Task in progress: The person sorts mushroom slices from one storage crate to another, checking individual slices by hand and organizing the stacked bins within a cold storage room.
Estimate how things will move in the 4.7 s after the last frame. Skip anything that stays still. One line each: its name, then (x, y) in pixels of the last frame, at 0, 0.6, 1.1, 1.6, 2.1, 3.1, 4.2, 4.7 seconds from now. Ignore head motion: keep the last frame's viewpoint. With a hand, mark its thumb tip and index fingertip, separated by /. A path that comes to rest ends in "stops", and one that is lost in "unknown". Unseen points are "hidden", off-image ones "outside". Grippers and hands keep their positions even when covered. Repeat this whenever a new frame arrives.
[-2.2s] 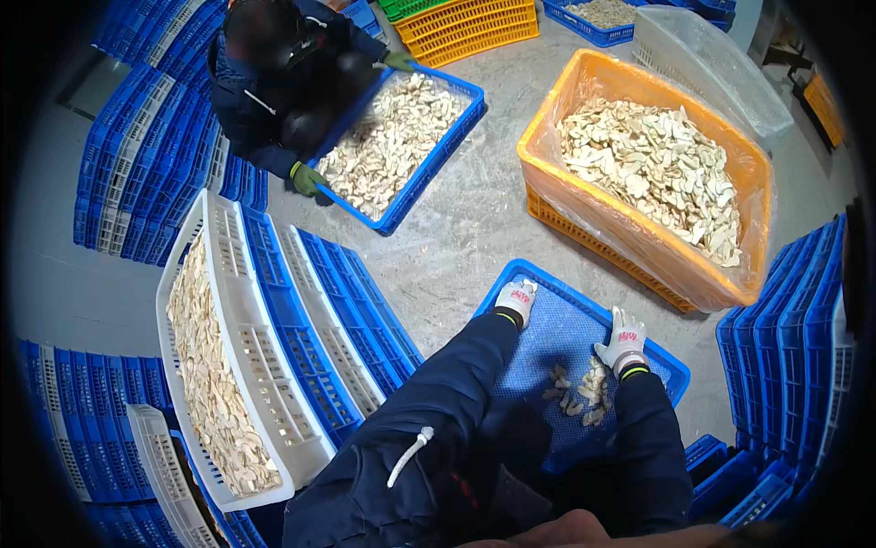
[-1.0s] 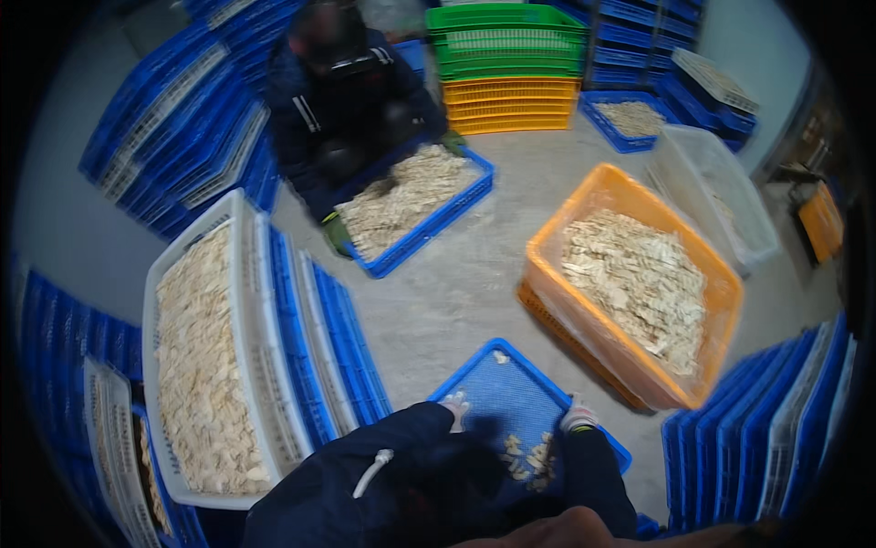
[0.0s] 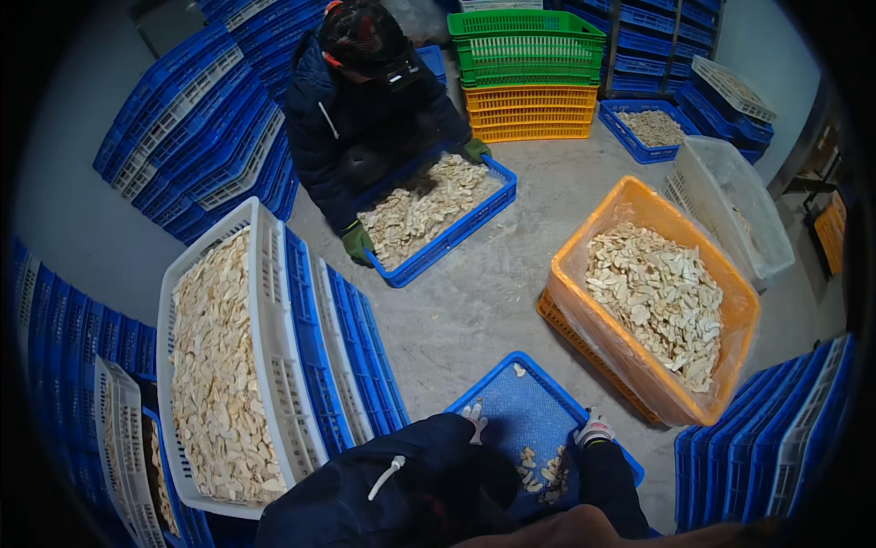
left hand: (482, 446)/(490, 419) (482, 446)/(492, 421) (483, 448)/(491, 423) (484, 439)/(484, 417) (486, 440)/(484, 417) (494, 425)/(484, 406) unknown

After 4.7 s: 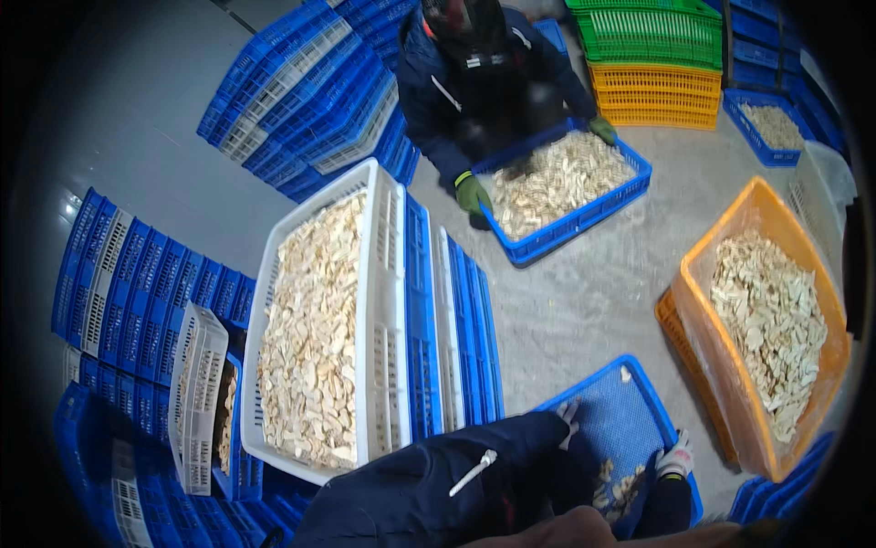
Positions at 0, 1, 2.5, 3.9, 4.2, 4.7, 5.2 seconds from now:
left hand: (578, 440)/(582, 414) (595, 419)/(597, 405) (531, 420)/(537, 412) (570, 441)/(579, 421) (551, 438)/(557, 425) (573, 449)/(580, 432) (548, 460)/(565, 434)
right hand: (667, 457)/(691, 432) (665, 460)/(688, 441) (670, 454)/(689, 436) (629, 493)/(658, 470) (616, 478)/(633, 462) (638, 487)/(649, 469) (632, 492)/(641, 475)

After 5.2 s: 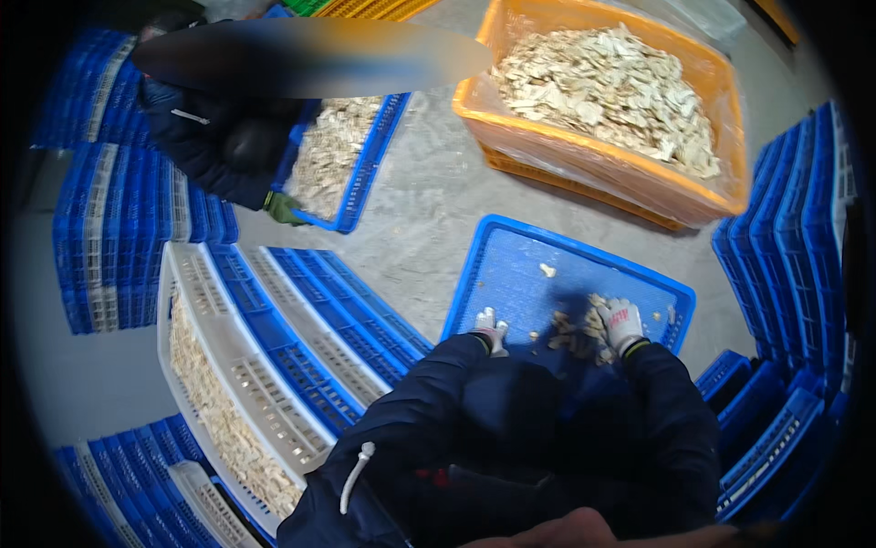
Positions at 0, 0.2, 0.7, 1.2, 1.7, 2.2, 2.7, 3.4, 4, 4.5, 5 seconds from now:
small pile of mushroom slices: (582, 332) (589, 333) (575, 333) (565, 337) (586, 336) (571, 338) (579, 332) (580, 330) (614, 343) (623, 335) (621, 340)
left hand: (507, 356)/(503, 323) (511, 355)/(509, 322) (515, 328)/(503, 304) (506, 330)/(489, 308) (510, 357)/(509, 323) (492, 330)/(472, 310) (515, 332)/(509, 308) (510, 332)/(498, 305) (510, 359)/(507, 325) (517, 325)/(503, 305) (514, 346)/(506, 319)
right hand: (607, 326)/(602, 307) (608, 334)/(607, 300) (591, 326)/(593, 297) (586, 322)/(581, 303) (608, 342)/(601, 319) (578, 318)/(575, 307) (593, 314)/(594, 312) (596, 303)/(596, 299) (557, 340)/(557, 317) (560, 334)/(564, 314) (556, 335)/(560, 322)

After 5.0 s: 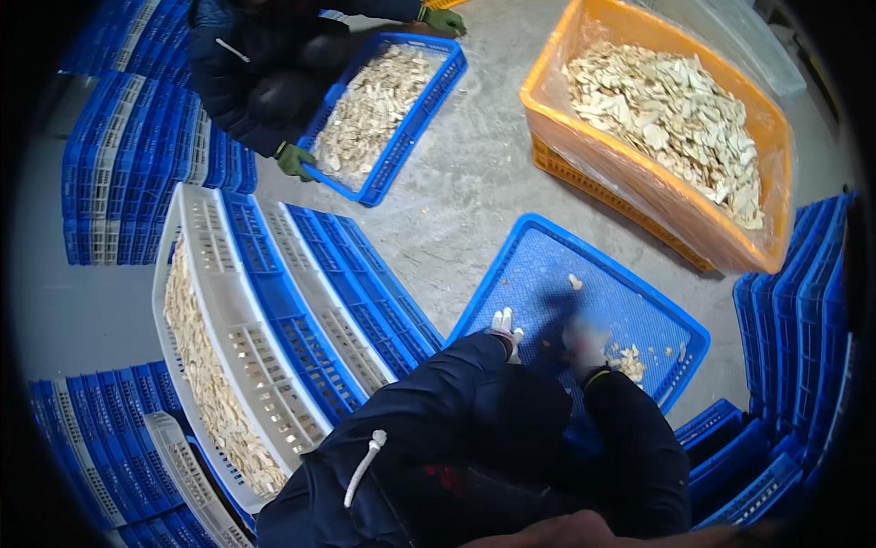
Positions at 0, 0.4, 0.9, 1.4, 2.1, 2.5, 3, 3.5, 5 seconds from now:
small pile of mushroom slices: (626, 364) (618, 369) (617, 356) (616, 364) (612, 361) (622, 364) (599, 350) (617, 355) (580, 351)
left hand: (514, 352)/(510, 324) (514, 363)/(515, 330) (519, 351)/(518, 321) (519, 330)/(510, 311) (517, 347)/(512, 326) (517, 361)/(517, 329) (522, 349)/(515, 321) (515, 345)/(505, 317) (513, 357)/(510, 326)
right hand: (560, 349)/(566, 336) (559, 343)/(561, 330) (560, 351)/(563, 330) (559, 340)/(563, 329) (571, 341)/(576, 321) (572, 334)/(576, 321) (583, 338)/(588, 318) (568, 324)/(570, 323) (574, 330)/(577, 315)

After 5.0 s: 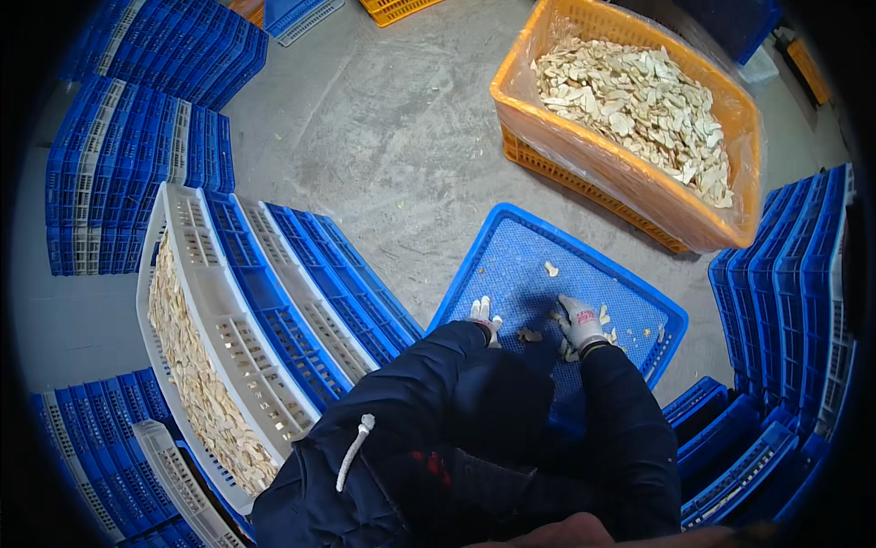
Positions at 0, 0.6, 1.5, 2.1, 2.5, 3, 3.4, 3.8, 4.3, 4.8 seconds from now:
small pile of mushroom slices: (575, 340) (613, 350) (601, 348) (599, 348) (603, 354) (589, 355) (589, 358) (590, 361) (593, 360) (592, 373)
right hand: (570, 319)/(573, 306) (560, 321)/(560, 316) (588, 376)/(614, 343) (602, 362)/(612, 352) (597, 367)/(604, 360) (586, 378)/(596, 361) (586, 384)/(591, 365) (576, 404)/(594, 360) (601, 385)/(613, 368) (609, 382)/(617, 375)

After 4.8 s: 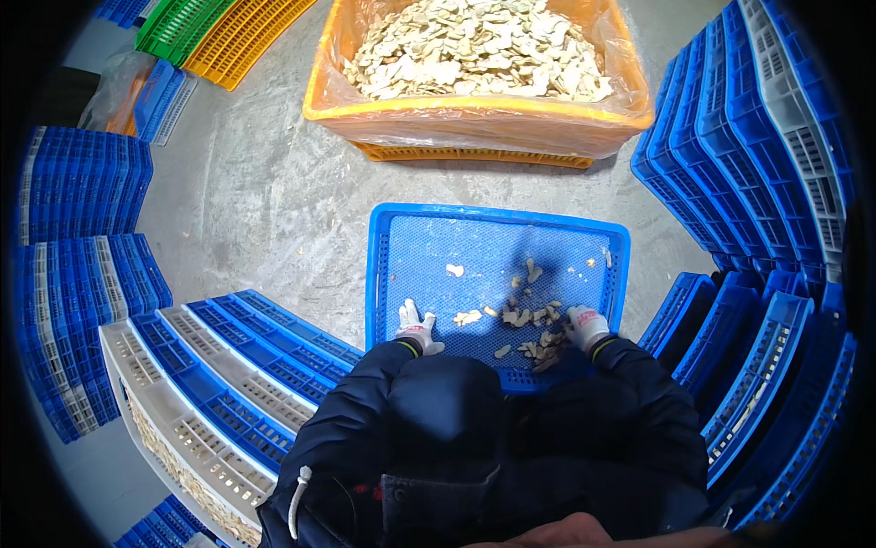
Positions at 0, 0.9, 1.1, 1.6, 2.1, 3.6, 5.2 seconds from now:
translucent mesh tray liner: (495, 293) (495, 293) (495, 293) (495, 293) (495, 293) (492, 293) (515, 301)
small pile of mushroom slices: (537, 327) (536, 322) (536, 322) (536, 322) (536, 322) (536, 322) (552, 340)
right hand: (568, 321)/(573, 310) (592, 255)/(595, 255) (593, 252)/(595, 250) (577, 294)/(586, 276) (590, 261)/(590, 256) (586, 252)/(583, 235) (587, 294)/(587, 279)

